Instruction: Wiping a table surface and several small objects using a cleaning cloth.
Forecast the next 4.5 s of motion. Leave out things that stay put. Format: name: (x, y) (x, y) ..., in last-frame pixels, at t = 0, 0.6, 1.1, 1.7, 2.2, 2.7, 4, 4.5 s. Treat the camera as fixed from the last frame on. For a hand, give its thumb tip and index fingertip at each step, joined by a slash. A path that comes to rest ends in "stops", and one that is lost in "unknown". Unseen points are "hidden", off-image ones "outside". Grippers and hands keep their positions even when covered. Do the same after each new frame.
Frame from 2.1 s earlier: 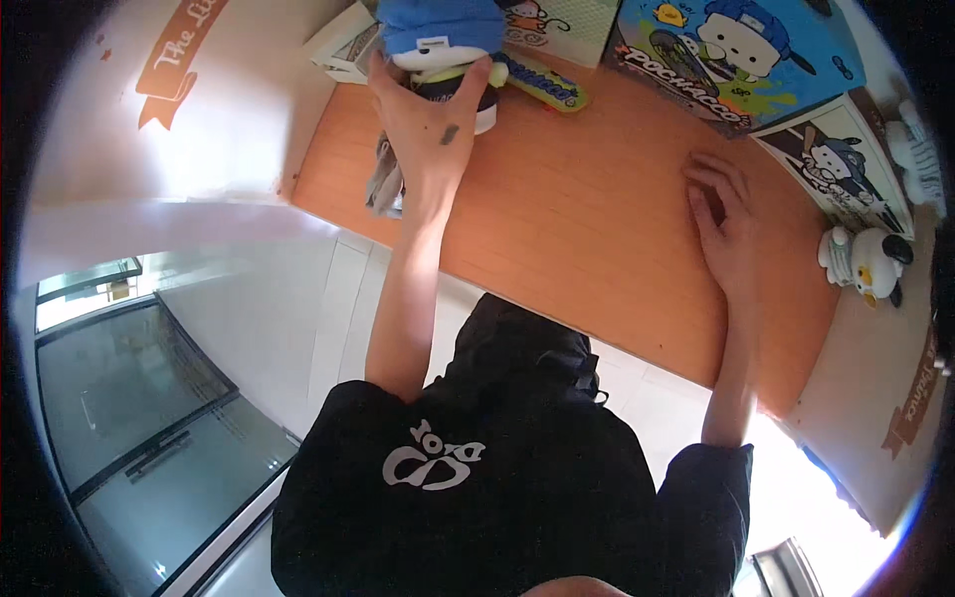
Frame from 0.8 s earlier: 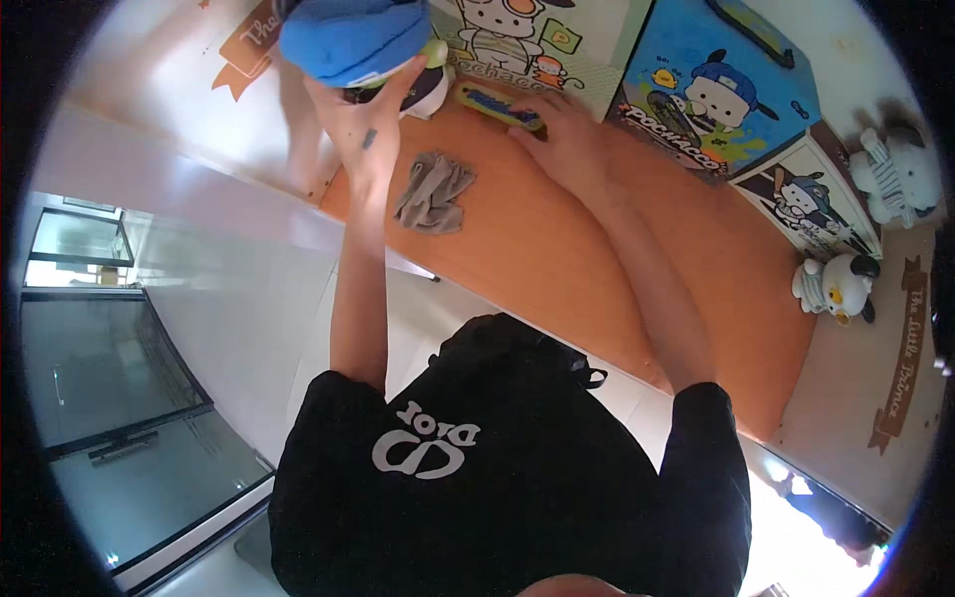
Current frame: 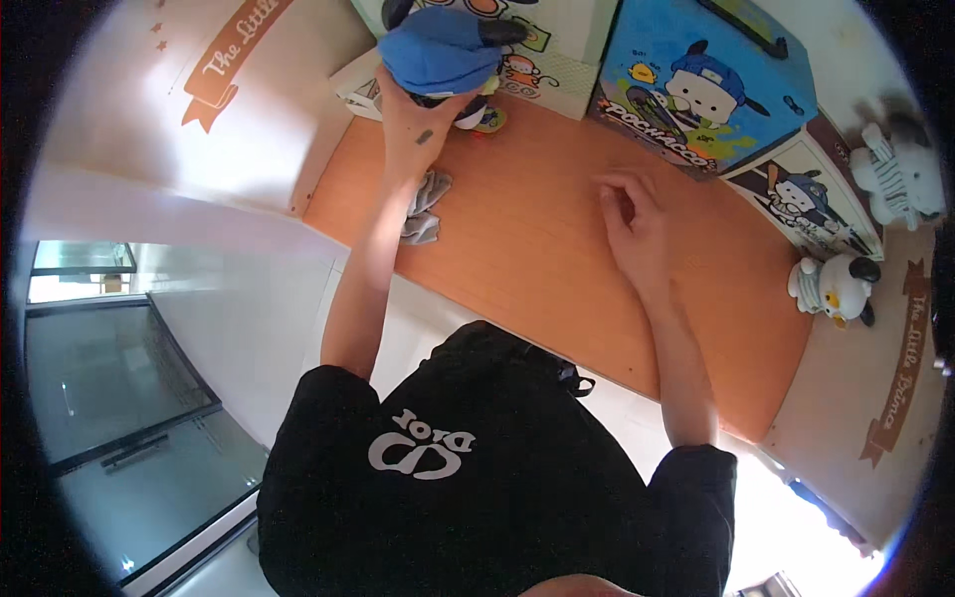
gray cleaning cloth: (424, 207) (377, 180) (415, 186) (519, 238) (582, 189) (643, 175) (537, 218) (565, 217)
left hand: (477, 93)/(418, 53) (380, 199)/(386, 169) (395, 233)/(417, 202) (461, 232)/(474, 210) (421, 211)/(434, 195) (431, 211)/(442, 197) stops
right hand: (606, 198)/(600, 186) (604, 198)/(598, 186) (603, 203)/(594, 193) (592, 207)/(586, 192) (577, 232)/(566, 205) (626, 206)/(621, 193) (556, 269)/(537, 242) (568, 261)/(559, 235)

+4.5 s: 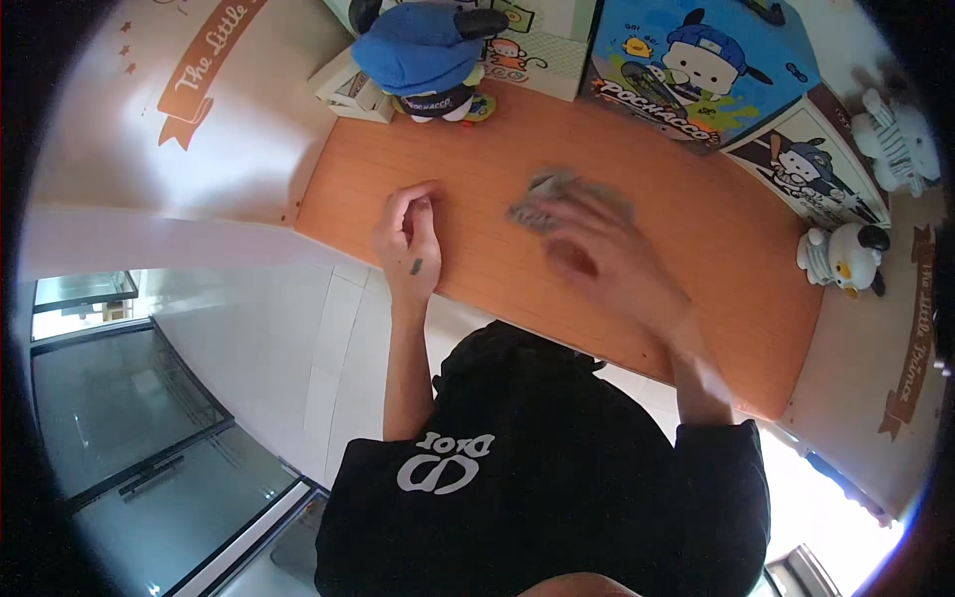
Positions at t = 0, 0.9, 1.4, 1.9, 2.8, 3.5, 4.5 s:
gray cleaning cloth: (564, 203) (554, 217) (556, 218) (615, 202) (604, 232) (707, 225) (715, 177)
left hand: (424, 205)/(437, 190) (433, 206)/(445, 191) (433, 207)/(445, 192) (435, 211)/(446, 195) (559, 213)/(546, 196) (658, 238)/(657, 209) (597, 146)/(621, 142)
right hand: (571, 248)/(560, 221) (554, 267)/(538, 243) (584, 232)/(576, 219) (650, 183)/(654, 171) (674, 200)/(676, 189) (767, 215)/(762, 207) (813, 224)/(808, 209)

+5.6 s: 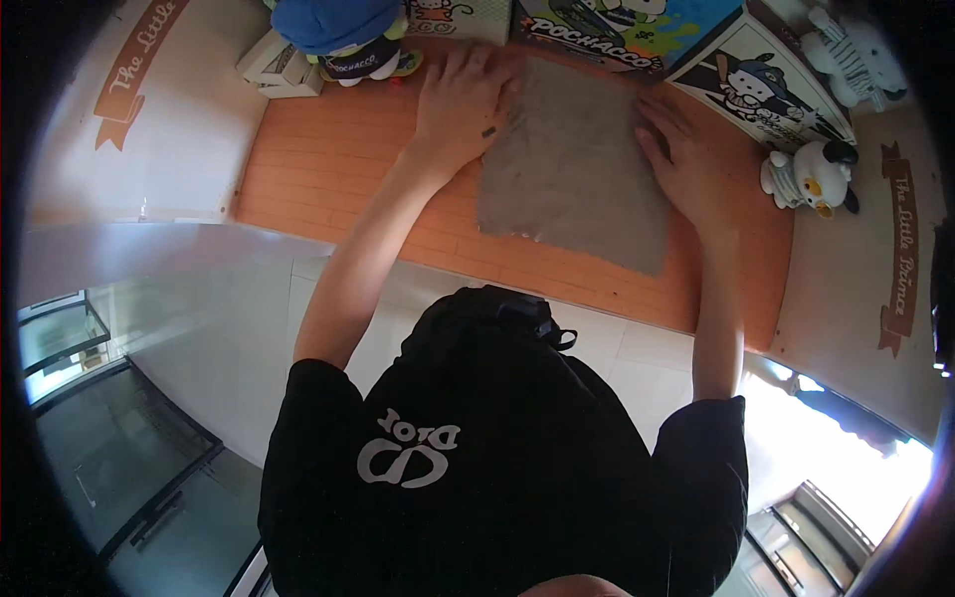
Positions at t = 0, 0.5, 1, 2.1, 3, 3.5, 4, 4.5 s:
gray cleaning cloth: (573, 164) (577, 165) (400, 175) (378, 174) (358, 165) (356, 163) (387, 163) (610, 184)
left hand: (507, 82)/(503, 50) (566, 126)/(563, 81) (353, 170)/(327, 134) (395, 178)/(377, 130) (376, 166)/(347, 128) (372, 160)/(342, 129) (420, 164)/(389, 130) (620, 193)/(597, 164)
right hand: (643, 137)/(642, 109) (625, 153)/(631, 109) (583, 206)/(583, 142) (596, 189)/(586, 141) (480, 492)/(410, 472) (526, 498)/(455, 486) (541, 473)/(467, 422) (658, 188)/(654, 159)

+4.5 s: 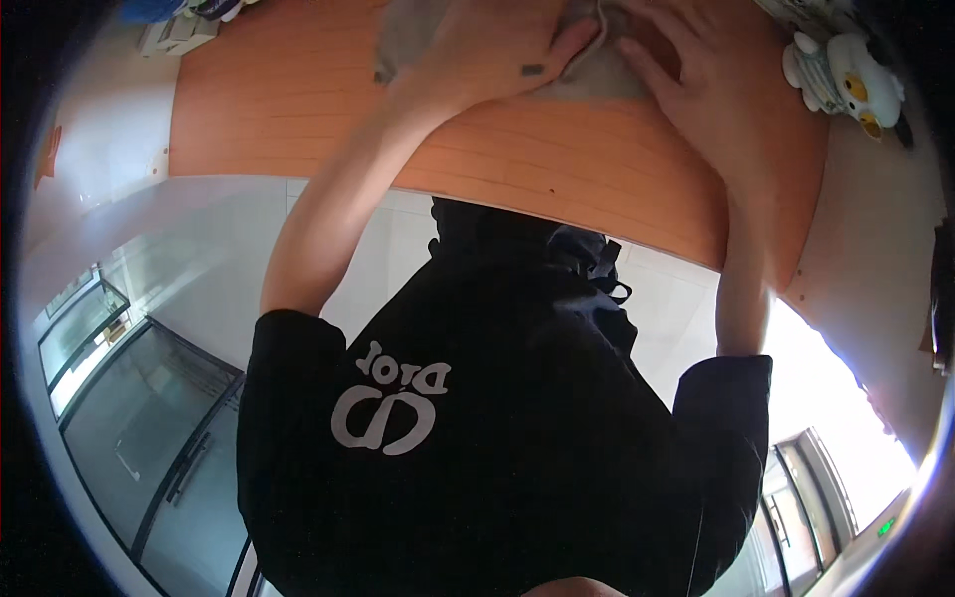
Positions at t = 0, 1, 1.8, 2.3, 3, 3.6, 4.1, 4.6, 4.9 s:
gray cleaning cloth: (560, 48) (710, 46) (669, 134) (675, 167) (675, 111) (660, 69) (659, 27) (646, 82) (663, 37)
left hand: (571, 58)/(546, 29) outside outside outside outside outside outside outside outside
right hand: (627, 50)/(617, 13) (703, 56)/(739, 25) (638, 135)/(693, 95) (607, 166)/(678, 126) (626, 103)/(691, 66) (612, 75)/(678, 32) (632, 9)/outside (614, 103)/(669, 47) (652, 31)/outside

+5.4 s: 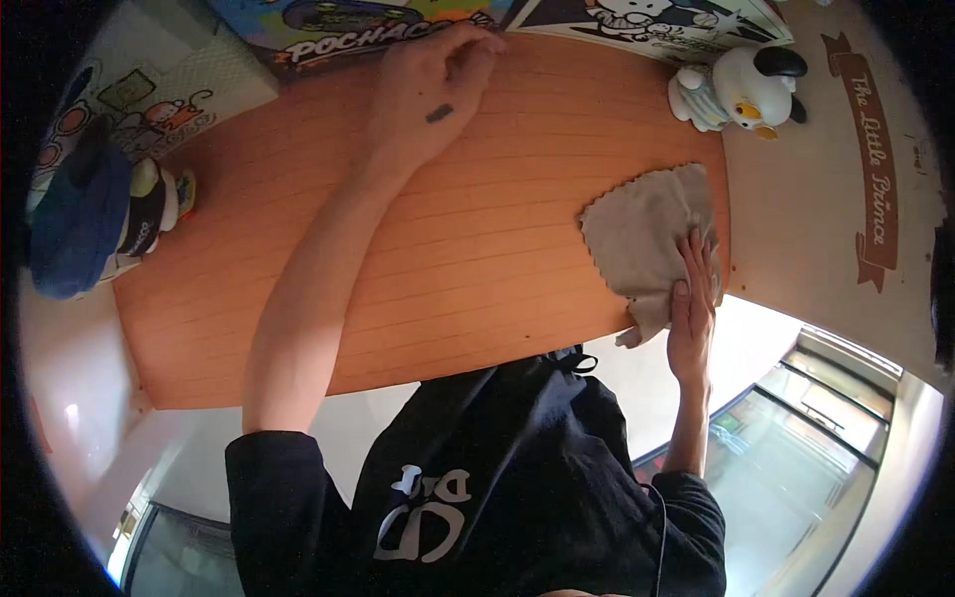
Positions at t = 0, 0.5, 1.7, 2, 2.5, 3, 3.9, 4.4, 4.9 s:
gray cleaning cloth: (654, 246) (641, 190) (603, 168) (612, 157) (592, 99) (588, 82) (575, 127) (525, 89) (579, 130)
left hand: (487, 51)/(495, 52) (491, 59)/(503, 55) (493, 61)/(501, 56) (494, 58)/(500, 54) (497, 62)/(502, 56) (504, 65)/(509, 61) (490, 59)/(502, 53) (486, 60)/(491, 54) (487, 69)/(496, 61)
right hand: (680, 280)/(677, 242) (603, 212)/(619, 155) (596, 228)/(600, 161) (636, 199)/(631, 152) (572, 146)/(573, 91) (564, 117)/(565, 60) (588, 137)/(596, 120) (537, 101)/(545, 94) (588, 159)/(589, 150)

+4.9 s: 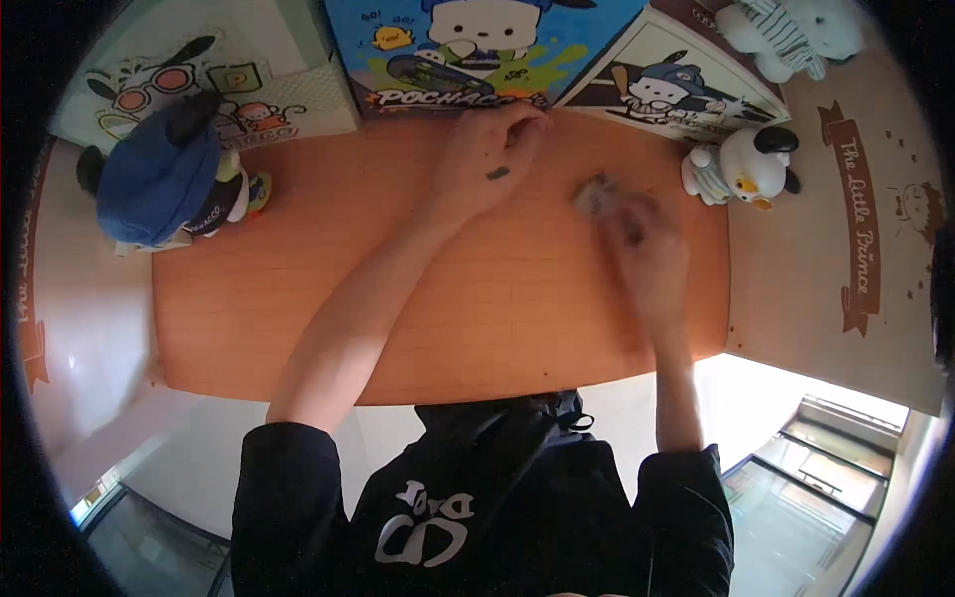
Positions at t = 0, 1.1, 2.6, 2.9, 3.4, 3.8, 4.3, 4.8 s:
gray cleaning cloth: (601, 199) (712, 261) (461, 350) (687, 296) (512, 324) (533, 289) (607, 250) (667, 246)
left hand: (532, 139)/(539, 132) (523, 120)/(538, 120) (528, 126)/(541, 128) (514, 126)/(527, 128) (518, 125)/(532, 128) (528, 132)/(542, 132) (540, 134)/(551, 137) (530, 130)/(540, 133)
right hand: (607, 224)/(608, 216) (722, 281)/(727, 270) (483, 370)/(470, 342) (699, 317)/(693, 317) (546, 344)/(546, 319) (552, 324)/(550, 295) (605, 283)/(609, 253) (674, 266)/(676, 256)

